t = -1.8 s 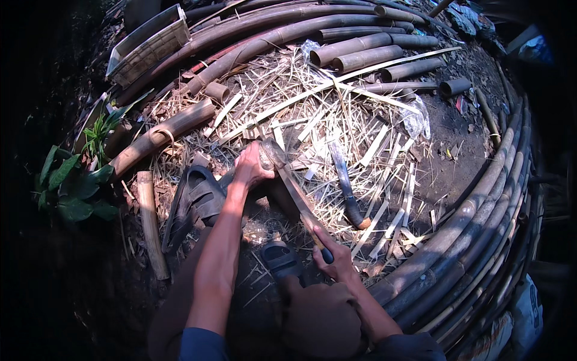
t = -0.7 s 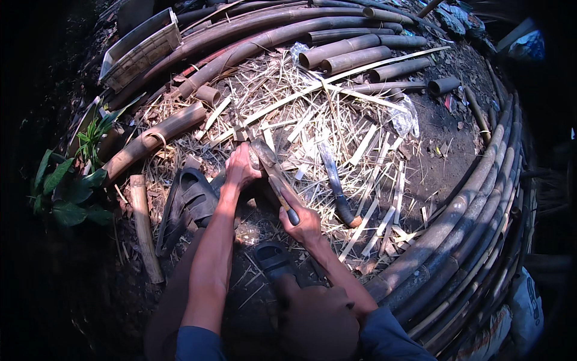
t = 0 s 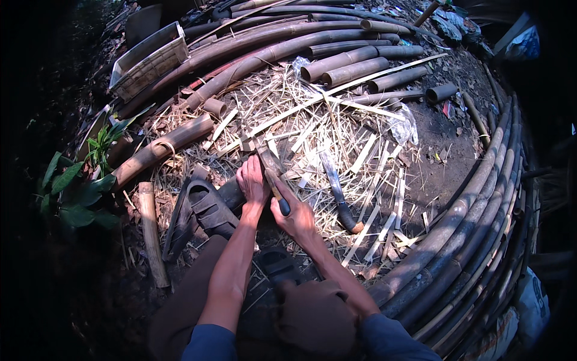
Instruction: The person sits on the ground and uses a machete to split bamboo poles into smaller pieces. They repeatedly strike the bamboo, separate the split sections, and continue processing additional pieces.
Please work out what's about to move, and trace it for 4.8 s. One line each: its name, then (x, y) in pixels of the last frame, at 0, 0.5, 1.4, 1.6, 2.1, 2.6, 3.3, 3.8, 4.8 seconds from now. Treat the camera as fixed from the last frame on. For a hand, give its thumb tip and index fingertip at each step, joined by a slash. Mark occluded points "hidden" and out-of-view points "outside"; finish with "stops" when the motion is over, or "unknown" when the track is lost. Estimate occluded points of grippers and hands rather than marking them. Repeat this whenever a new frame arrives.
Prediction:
hand saw: (261, 158) (296, 219) (295, 212) (284, 192) (277, 184) (278, 176) (283, 191) (289, 199) (303, 230)
left hand: (266, 172)/(254, 155) (258, 178)/(252, 156) (263, 180)/(253, 159) (265, 181)/(254, 157) (265, 178)/(252, 153) (267, 179)/(257, 154) (266, 179)/(250, 156) (265, 181)/(251, 156) (259, 184)/(243, 156)
right hand: (274, 203)/(279, 180) (314, 275)/(318, 251) (312, 264)/(315, 241) (299, 242)/(301, 220) (293, 234)/(295, 213) (293, 223)/(296, 204) (300, 242)/(303, 219) (307, 252)/(309, 230) (312, 268)/(314, 247)

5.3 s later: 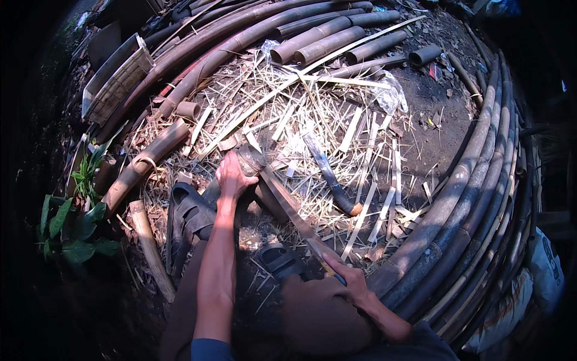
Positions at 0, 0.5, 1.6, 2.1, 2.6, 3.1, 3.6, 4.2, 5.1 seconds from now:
hand saw: (298, 219) (256, 155) (265, 149) (263, 148) (255, 149) (250, 151) (308, 215) (288, 198) (308, 217)
thick bamboo section: (225, 180) (229, 176) (241, 171) (238, 171) (232, 176) (231, 182) (237, 174) (226, 178) (238, 176)
left hand: (256, 178)/(234, 150) (256, 168)/(241, 144) (267, 169)/(245, 141) (266, 170)/(246, 140) (260, 169)/(243, 144) (254, 165)/(244, 145) (265, 172)/(245, 143) (257, 174)/(238, 145) (259, 175)/(245, 148)
right hand: (315, 262)/(314, 239) (272, 203)/(276, 177) (289, 206)/(289, 184) (286, 203)/(287, 180) (273, 193)/(274, 171) (271, 185)/(274, 163) (329, 263)/(330, 239) (308, 243)/(307, 220) (327, 258)/(327, 236)

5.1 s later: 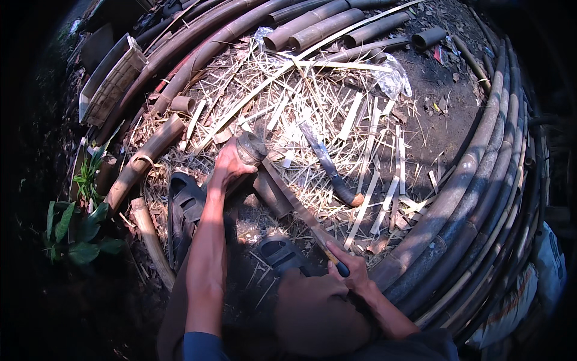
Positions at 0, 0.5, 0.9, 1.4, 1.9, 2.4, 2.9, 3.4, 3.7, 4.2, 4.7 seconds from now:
hand saw: (301, 212) (292, 218) (284, 209) (274, 194) (269, 189) (369, 200) (365, 213) (321, 206) stops
long thin bamboo strip: (296, 60) (296, 60) (296, 60) (296, 60) (296, 60) (302, 50) (252, 78) stops
short flat bamboo strip: hidden hidden hidden hidden hidden (241, 192) (241, 192) (241, 192) (236, 204) (194, 260) (202, 318)
left hand: (253, 168)/(238, 140) (255, 170)/(241, 140) (258, 170)/(240, 139) (256, 169)/(239, 141) (260, 169)/(243, 141) (192, 144)/(177, 122) (145, 227)/(125, 200) (240, 278)/(227, 268) (209, 258)/(193, 249) (216, 249)/(223, 241) (214, 303)/(197, 309)
right hand: (323, 254)/(323, 231) (325, 260)/(325, 237) (326, 246)/(325, 225) (319, 231)/(319, 210) (321, 217)/(324, 195) (363, 231)/(372, 210) (337, 223)/(341, 207) (268, 192)/(255, 178) (263, 192)/(255, 185) (240, 249)/(235, 242) (245, 173)/(216, 166)

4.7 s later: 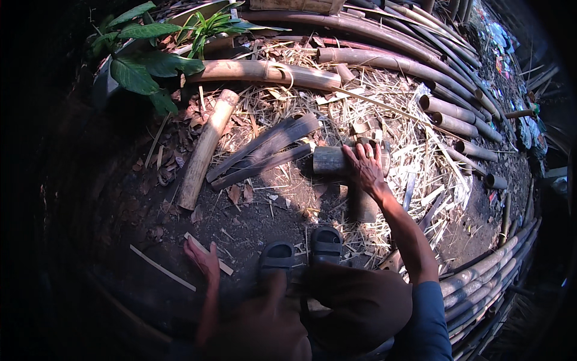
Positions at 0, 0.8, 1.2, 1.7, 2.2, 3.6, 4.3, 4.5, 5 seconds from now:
thick bamboo section: (349, 162) (307, 205) (290, 172) (284, 172) (336, 173) (331, 175) (336, 179) (336, 177) (326, 176)
machete: (408, 194) (408, 194) (408, 194) (408, 194) (408, 194) (408, 194) (401, 209) (408, 216) (387, 250)
notched bamboo block: (364, 188) (364, 188) (364, 173) (419, 173) (442, 196) stops
bunch of split bamboo slats: (264, 151) (256, 151) (250, 128) (242, 129) stops
left hand: (212, 243)/(189, 236) (247, 163)/(243, 128) (258, 160)/(244, 130) (259, 161)/(245, 155) (319, 167)/(316, 137) (292, 211)/(290, 197) (329, 184)/(336, 136) (331, 175)/(327, 127) (316, 176)/(307, 132)
right hand: (356, 168)/(347, 144) (309, 220)/(306, 187) (341, 191)/(367, 170) (412, 190)/(434, 182) (370, 258)/(380, 250) (367, 299)/(370, 290) (387, 229)/(392, 227) (396, 226)/(393, 227) (366, 256)/(370, 254)

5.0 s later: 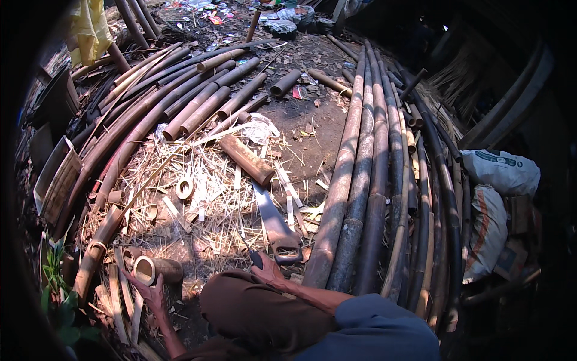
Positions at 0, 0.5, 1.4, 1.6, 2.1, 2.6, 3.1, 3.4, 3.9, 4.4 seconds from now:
thick bamboo section: (158, 271) (148, 267) (143, 285) (143, 285) (135, 269) (160, 278) (150, 269) (150, 267) (145, 261) (133, 249)
machete: (249, 245) (190, 241) (86, 247) (49, 208) (138, 263) (163, 269) (152, 258) (150, 256) (147, 251) (129, 234)
left hand: (157, 277)/(121, 269) (160, 264)/(120, 268) (153, 292)/(141, 297) (156, 303)/(145, 306) (125, 292)/(112, 291) (140, 287)/(138, 280) (129, 281)/(128, 282) (127, 280)/(126, 280) (122, 274)/(123, 274) (109, 254)/(109, 255)
right hand: (251, 263)/(256, 257) (219, 270)/(220, 259) (131, 286)/(129, 271) (91, 288)/(110, 272) (176, 282)/(174, 269) (196, 266)/(188, 257) (182, 247)/(172, 240) (177, 241)/(169, 236) (171, 235)/(165, 229) (152, 220)/(148, 216)

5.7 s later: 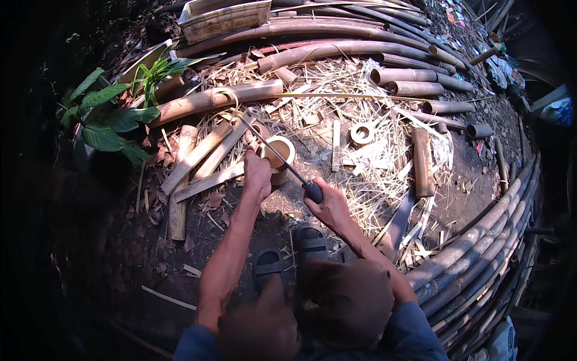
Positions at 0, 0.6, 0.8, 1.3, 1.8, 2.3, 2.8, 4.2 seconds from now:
thick bamboo section: (277, 159) (276, 163) (272, 164) (272, 170) (290, 157) (292, 155) (287, 146) (258, 178)
machete: (283, 161) (281, 163) (277, 164) (287, 170) (328, 135) (298, 147) (292, 144) (302, 181)
left hand: (267, 163)/(260, 146) (264, 165)/(254, 152) (260, 165)/(249, 154) (287, 132)/(274, 109) (327, 140)/(320, 118) (293, 151)/(286, 122) (290, 157)/(274, 128) (251, 185)/(242, 186)
right hand: (306, 200)/(311, 183) (305, 202)/(311, 185) (301, 202)/(308, 188) (303, 199)/(310, 188) (347, 166)/(350, 156) (306, 184)/(306, 176) (307, 191)/(307, 187) (314, 209)/(321, 199)

